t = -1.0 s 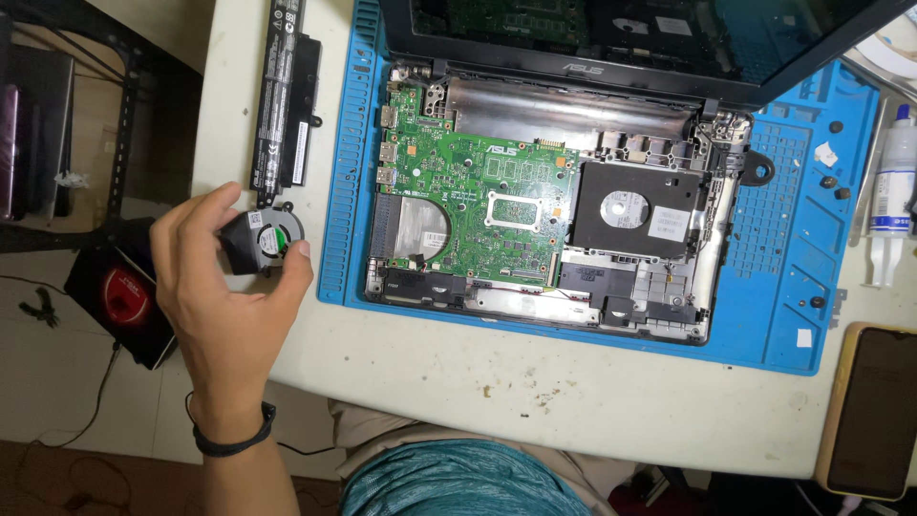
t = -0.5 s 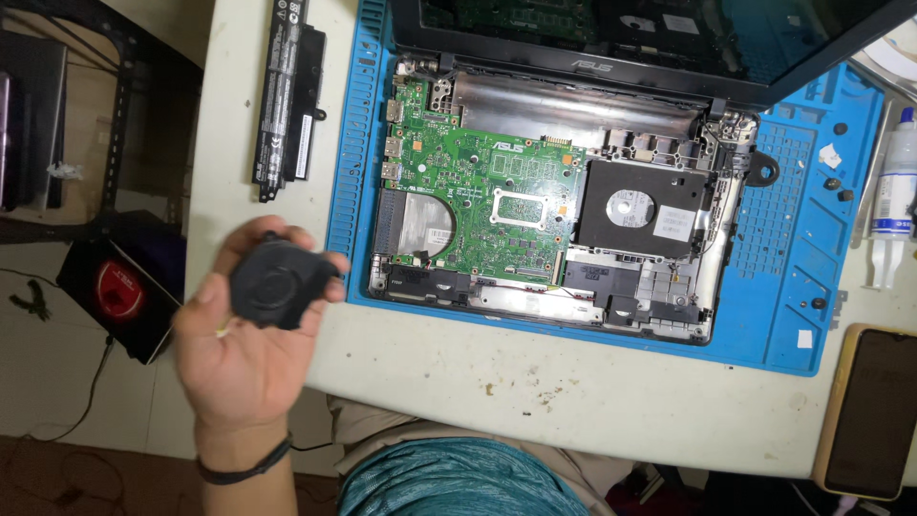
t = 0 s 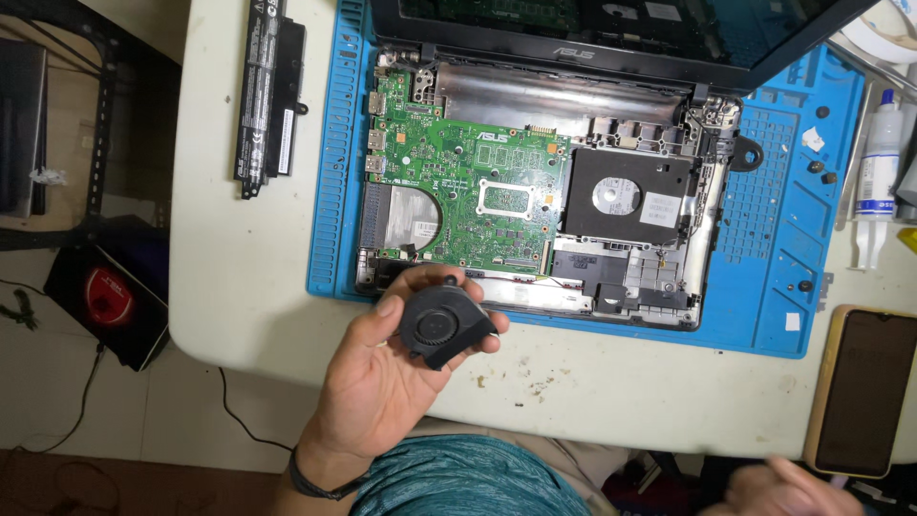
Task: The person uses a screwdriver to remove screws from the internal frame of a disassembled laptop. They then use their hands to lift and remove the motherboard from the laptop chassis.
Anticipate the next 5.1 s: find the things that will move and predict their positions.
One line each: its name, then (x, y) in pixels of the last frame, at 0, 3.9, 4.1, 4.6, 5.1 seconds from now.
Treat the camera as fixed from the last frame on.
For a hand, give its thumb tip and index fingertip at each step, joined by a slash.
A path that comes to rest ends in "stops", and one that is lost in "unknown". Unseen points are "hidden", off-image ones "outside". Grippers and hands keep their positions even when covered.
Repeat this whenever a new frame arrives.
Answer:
black screwdriver with blue cap: hidden (687, 445) (542, 379) (502, 336) (502, 336)
left hand: (397, 304)/(453, 279) (411, 262)/(413, 234) (398, 266)/(406, 237) (393, 280)/(383, 248) (391, 280)/(380, 252)
right hand: (800, 471)/(792, 464) (695, 444)/(688, 426) (585, 396)/(588, 375) (445, 281)/(441, 252) (412, 250)/(420, 247)

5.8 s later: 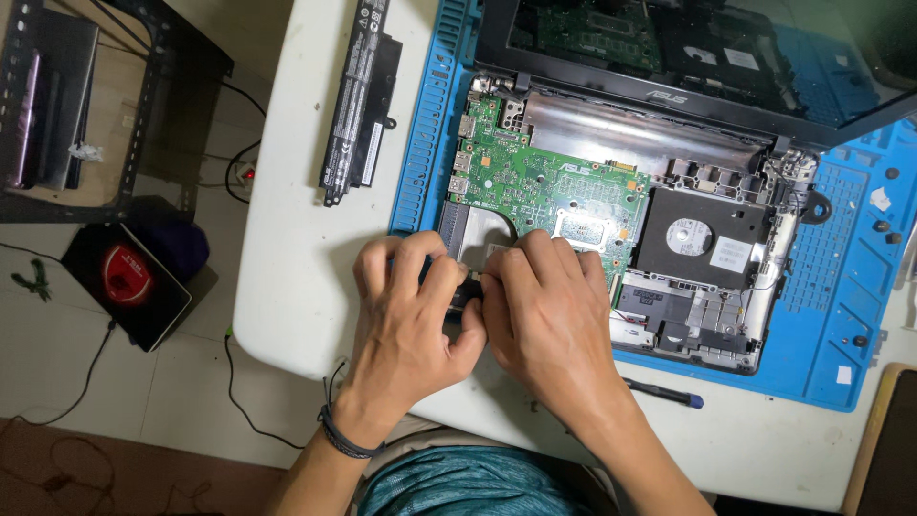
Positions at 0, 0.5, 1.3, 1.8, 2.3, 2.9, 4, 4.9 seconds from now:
black screwdriver with blue cap: (632, 386) (632, 386) (632, 386) (632, 386) (632, 386) (632, 386) (660, 383) (672, 319)
left hand: (467, 308)/(454, 285) (470, 304)/(467, 264) (506, 309)/(522, 266) (512, 303)/(516, 267) (513, 296)/(515, 267) stops
right hand: (491, 275)/(500, 275) (495, 284)/(493, 278) (612, 326)/(627, 287) (615, 320)/(626, 282) (621, 317)/(619, 288) (620, 328)/(623, 288) (682, 392)/(687, 386) (753, 353)/(699, 328)

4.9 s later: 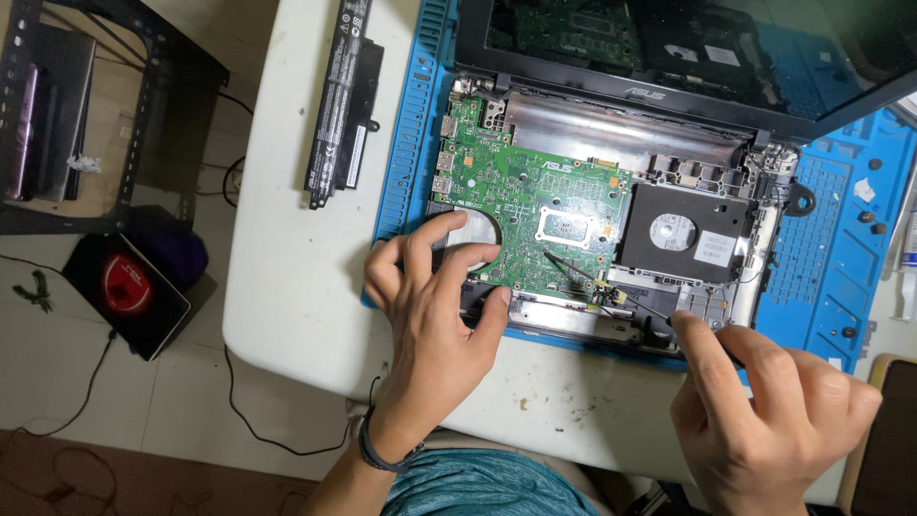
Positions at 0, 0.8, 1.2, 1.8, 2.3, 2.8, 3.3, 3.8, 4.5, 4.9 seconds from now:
black screwdriver with blue cap: (640, 305) (635, 304) (607, 285) (583, 246) (587, 252) (592, 259) (597, 266) (608, 263) (623, 260) (638, 332)
left hand: (500, 292)/(495, 262) (500, 293)/(496, 262) (500, 294)/(497, 262) (498, 296)/(495, 264) (503, 297)/(498, 264) (505, 293)/(502, 267) (505, 295)/(503, 267) (507, 296)/(501, 266) (501, 296)/(499, 264) (527, 325)/(528, 315)
right hand: (735, 343)/(682, 320) (726, 340)/(678, 316) (669, 317)/(674, 288) (672, 237)/(676, 229) (604, 235)/(639, 231) (621, 196)/(654, 207) (620, 191)/(672, 208) (605, 214)/(655, 260) (705, 210)/(715, 247) (711, 331)/(724, 323)

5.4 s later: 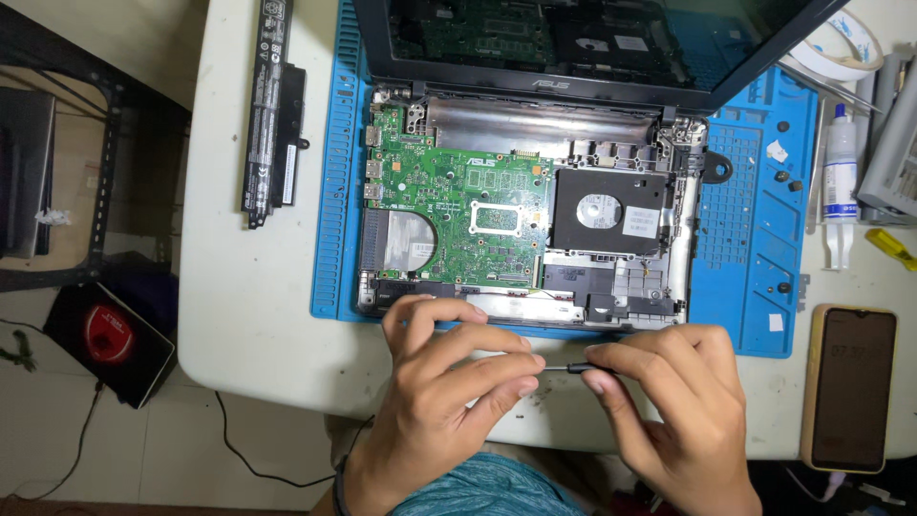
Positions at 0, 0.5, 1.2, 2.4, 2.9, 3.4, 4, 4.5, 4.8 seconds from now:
black screwdriver with blue cap: (567, 368) (550, 279) (574, 258) (565, 279) (636, 231) (636, 236) (634, 235) (627, 238) (622, 239)
left hand: (533, 370)/(533, 362) (425, 284)/(421, 220) (448, 290)/(435, 248) (446, 304)/(429, 256) (435, 302)/(420, 278) (414, 290)/(409, 261) (407, 284)/(419, 280) (454, 287)/(431, 247) (453, 289)/(432, 248)
right hand: (592, 370)/(594, 359) (564, 319)/(565, 279) (554, 299)/(541, 255) (557, 319)/(553, 270) (574, 297)/(541, 260) (574, 296)/(543, 261) (573, 294)/(542, 262) (569, 297)/(542, 262) (565, 296)/(540, 262)

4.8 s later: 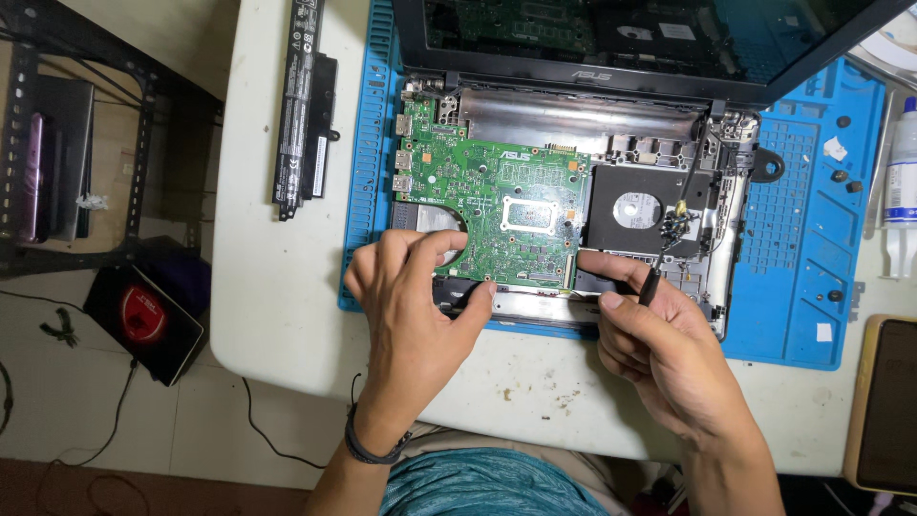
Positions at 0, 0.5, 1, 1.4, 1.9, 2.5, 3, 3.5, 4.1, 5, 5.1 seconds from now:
black screwdriver with blue cap: (668, 241) (666, 238) (657, 240) (655, 242) (668, 247) (676, 248) (687, 244) (685, 241) (688, 244) (664, 261) (662, 261)
left hand: (486, 287)/(466, 245) (486, 283)/(468, 246) (483, 283)/(462, 251) (482, 282)/(468, 249) (476, 277)/(464, 244) stops

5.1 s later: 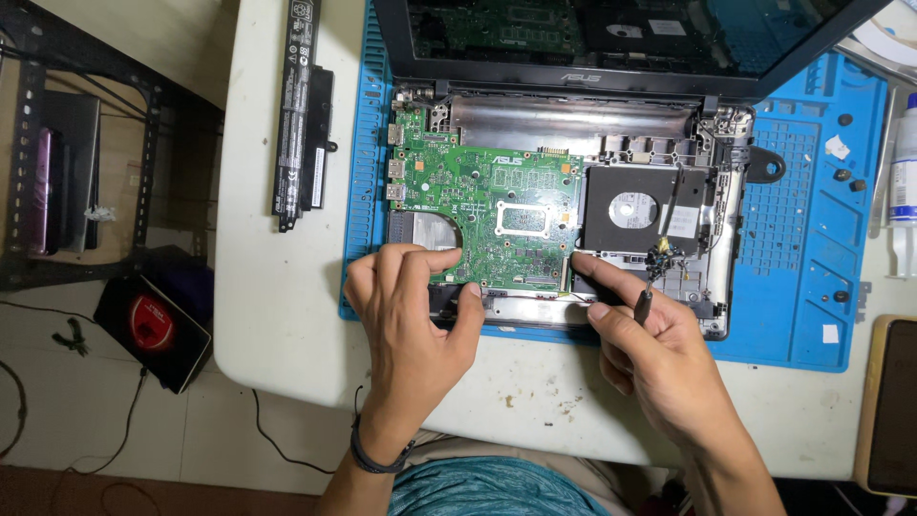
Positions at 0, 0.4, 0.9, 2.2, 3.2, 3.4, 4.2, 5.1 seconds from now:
black screwdriver with blue cap: (656, 268) (655, 277) (665, 349) (676, 380) stops
right hand: (594, 308)/(572, 257) (595, 314)/(576, 259) (688, 385)/(675, 356) (565, 295)/(571, 263) (575, 301)/(571, 262) (577, 300)/(571, 262) (582, 305)/(571, 263) (583, 317)/(569, 262)

